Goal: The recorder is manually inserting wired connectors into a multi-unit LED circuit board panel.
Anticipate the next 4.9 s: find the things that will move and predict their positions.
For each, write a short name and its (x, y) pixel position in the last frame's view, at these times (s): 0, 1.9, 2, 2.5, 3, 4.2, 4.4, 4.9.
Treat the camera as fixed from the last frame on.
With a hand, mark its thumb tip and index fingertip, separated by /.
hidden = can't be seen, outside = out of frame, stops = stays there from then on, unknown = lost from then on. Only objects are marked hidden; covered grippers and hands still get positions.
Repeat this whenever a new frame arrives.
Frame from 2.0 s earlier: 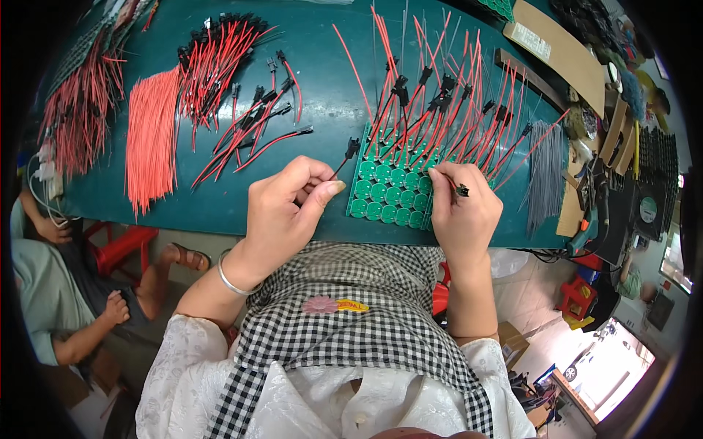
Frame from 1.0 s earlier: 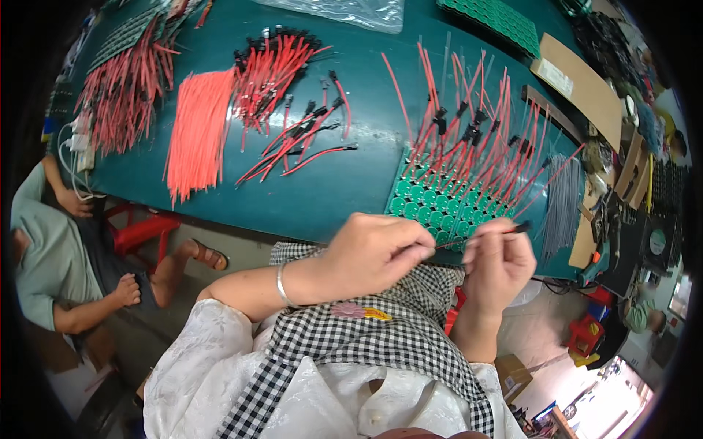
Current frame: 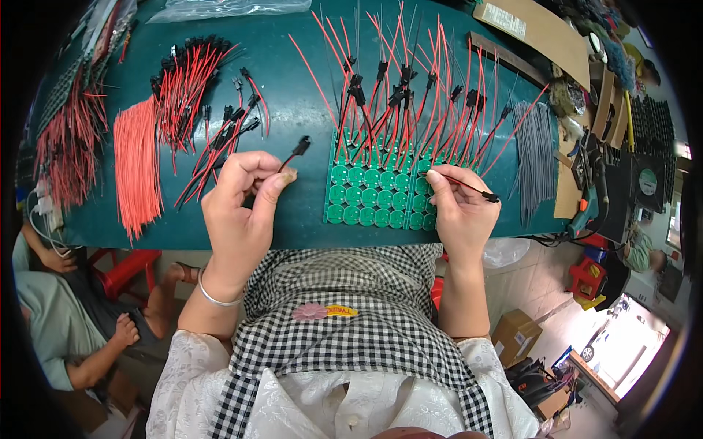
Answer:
red-black wire with connector: (286, 162) (471, 187) (473, 187) (470, 183) (468, 177) hidden hidden hidden
red-black wire with connector: hidden (225, 147) (237, 145) (235, 149) (272, 175) (420, 222) (442, 220) (478, 184)
left hand: (276, 173)/(273, 163) (225, 150)/(213, 148) (228, 150)/(218, 152) (231, 157)/(229, 158) (277, 179)/(267, 179) (382, 246)/(384, 235) (368, 244)/(366, 232) (223, 164)/(214, 168)
right hand: (431, 172)/(434, 169) (448, 178)/(452, 179) (450, 177)/(453, 176) (449, 175)/(452, 178) (448, 172)/(452, 177) (409, 220)/(410, 220) (421, 223)/(423, 226) (459, 182)/(461, 182)

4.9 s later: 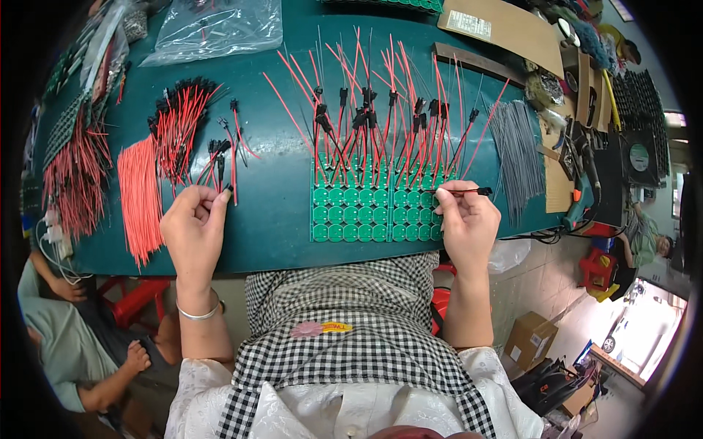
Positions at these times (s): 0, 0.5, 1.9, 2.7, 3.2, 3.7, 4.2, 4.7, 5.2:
red-black wire with connector: (220, 195) (234, 187) (434, 232) (473, 186) (471, 189) (459, 175) (454, 154) (454, 154) hidden
red-black wire with connector: hidden hidden hidden (210, 187) (206, 190) (246, 205) (357, 217) (442, 271) (483, 183)
left hand: (219, 196)/(211, 200) (224, 183)/(222, 185) (362, 262)/(362, 257) (213, 191)/(207, 197) (210, 194)/(209, 183) (251, 208)/(253, 204) (349, 234)/(352, 229) (392, 280)/(399, 279) (299, 212)/(294, 208)
right hand: (439, 191)/(442, 191) (441, 187)/(441, 189) (411, 233)/(412, 229) (451, 186)/(455, 187) (448, 191)/(453, 192) (438, 183)/(449, 186) (435, 183)/(444, 183) (403, 282)/(401, 271) (459, 184)/(458, 185)

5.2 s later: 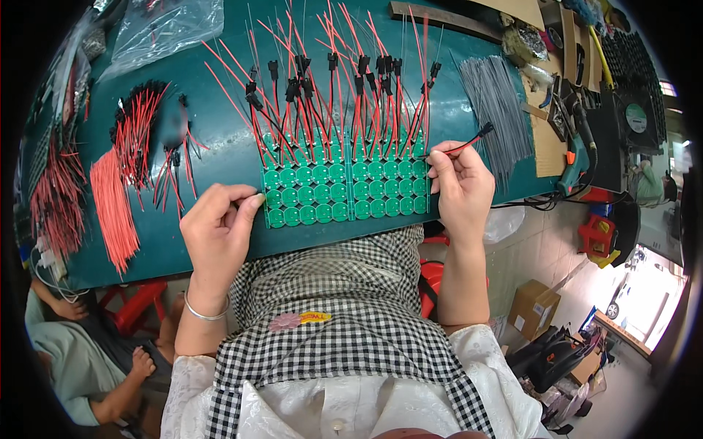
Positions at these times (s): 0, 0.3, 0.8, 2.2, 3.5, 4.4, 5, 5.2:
red-black wire with connector: (461, 147) (460, 147) (459, 147) (438, 132) hidden hidden hidden hidden
small bunch of dark grey wires: hidden hidden hidden hidden hidden (495, 122) (497, 137) (491, 139)
left hand: (258, 199)/(252, 196) (259, 200)/(252, 197) (257, 201)/(252, 197) (260, 199)/(256, 199) (136, 212)/(108, 207) (109, 212)/(103, 217) (98, 222)/(97, 223) (96, 217)/(97, 222)
right hand: (433, 150)/(433, 152) (433, 152)/(433, 154) (431, 150)/(433, 152) (414, 149)/(432, 154) (482, 144)/(491, 137) (500, 122)/(504, 114) (504, 136)/(507, 125) (497, 136)/(502, 126)

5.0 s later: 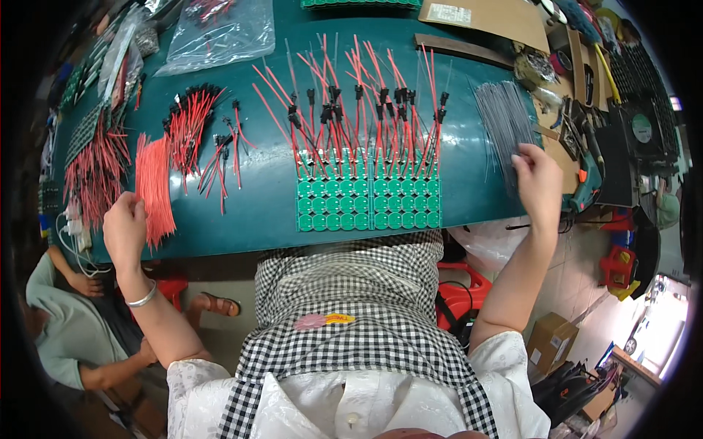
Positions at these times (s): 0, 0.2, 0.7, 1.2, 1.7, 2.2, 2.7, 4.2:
small bunch of red wires: (141, 189) (140, 193) (233, 172) (253, 148) (284, 154) (285, 173) (285, 176) (289, 147)
small bunch of dark grey wires: (513, 157) (507, 159) (511, 154) (506, 159) (390, 146) (385, 145) (360, 139) (335, 146)
left hand: (137, 201)/(136, 202) (137, 195)/(136, 199) (247, 176)/(251, 169) (278, 185)/(282, 181) (309, 188)/(305, 184) (307, 193)/(308, 186) (309, 195)/(307, 188) (303, 191)/(297, 171)
right hand: (518, 156)/(522, 146) (513, 155)/(517, 146) (488, 159)/(485, 158) (461, 169)/(461, 163) (342, 185)/(344, 180) (335, 186)/(338, 181) (327, 182)/(334, 181) (324, 182)/(322, 166)

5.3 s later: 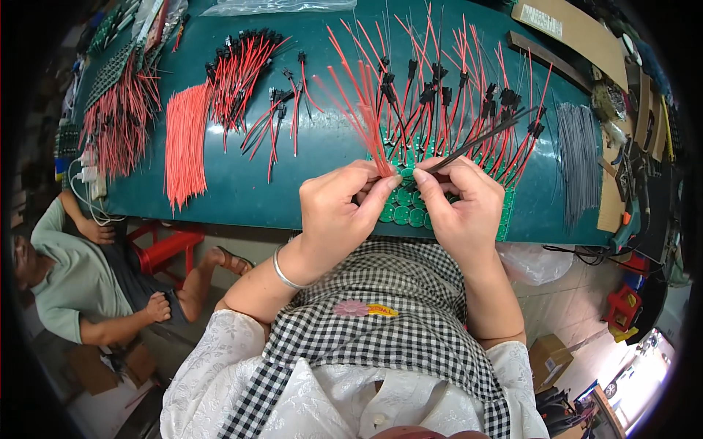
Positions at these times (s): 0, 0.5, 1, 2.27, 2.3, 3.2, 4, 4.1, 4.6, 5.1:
small bunch of red wires: (370, 134) (384, 145) (361, 128) (322, 166) (324, 166) (324, 163) (322, 160) (322, 162) (259, 187) (375, 141)
small bunch of dark grey wires: (472, 143) (462, 156) (496, 161) hidden hidden hidden hidden hidden (539, 222) (509, 163)
left hand: (392, 178)/(386, 171) (390, 179)/(389, 169) (384, 179)/(379, 162) (323, 180)/(317, 173) (323, 180)/(317, 172) (323, 180)/(317, 174) (323, 179)/(316, 174) (323, 179)/(315, 175) (307, 192)/(314, 183) (406, 182)/(406, 172)
right hand: (421, 172)/(425, 172) (432, 179)/(436, 163) (438, 185)/(440, 181) (565, 191)/(563, 193) (564, 191)/(563, 193) (564, 190)/(562, 192) (564, 190)/(562, 193) (565, 193)/(562, 195) (517, 217)/(521, 212) (445, 182)/(448, 178)

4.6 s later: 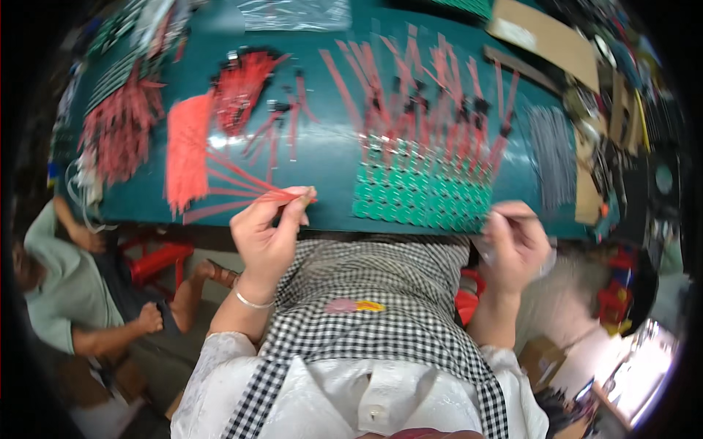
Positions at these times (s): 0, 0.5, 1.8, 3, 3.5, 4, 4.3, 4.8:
small bunch of red wires: (258, 191) (363, 149) (359, 161) (374, 147) (379, 150) (398, 139) (386, 145) (384, 149)
small bunch of dark grey wires: (514, 217) (484, 165) (463, 162) (476, 178) (436, 166) (473, 187) (490, 178) (485, 177)
left hand: (302, 196)/(308, 188) (391, 185)/(391, 176) (389, 188)/(387, 180) (403, 188)/(396, 185) (405, 190)/(397, 186) (398, 184)/(399, 169) (411, 191)/(411, 181) (414, 188)/(413, 181)
right hand: (494, 214)/(497, 209) (426, 185)/(429, 181) (426, 189)/(429, 177) (431, 183)/(433, 178) (426, 185)/(428, 173) (442, 188)/(443, 180) stops

